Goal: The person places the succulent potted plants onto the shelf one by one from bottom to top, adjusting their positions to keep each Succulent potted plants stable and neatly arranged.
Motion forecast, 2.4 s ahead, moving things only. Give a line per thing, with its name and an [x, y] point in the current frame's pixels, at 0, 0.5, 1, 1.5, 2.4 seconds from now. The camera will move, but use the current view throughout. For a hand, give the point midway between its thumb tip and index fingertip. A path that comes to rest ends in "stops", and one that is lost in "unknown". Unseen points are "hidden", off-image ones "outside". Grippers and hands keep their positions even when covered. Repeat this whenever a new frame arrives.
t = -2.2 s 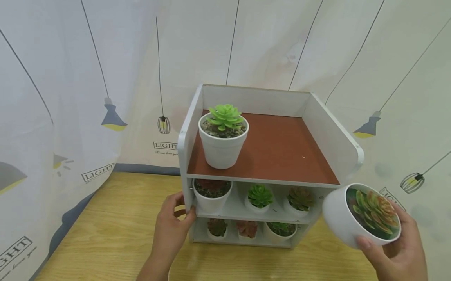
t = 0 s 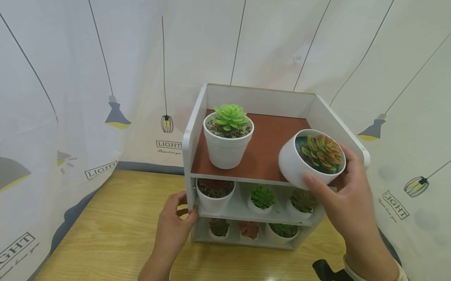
round white pot with red-green succulent: [312, 159] [309, 154] [305, 153] stops
right hand: [313, 156] [310, 150] [308, 147] [308, 150] [329, 175]

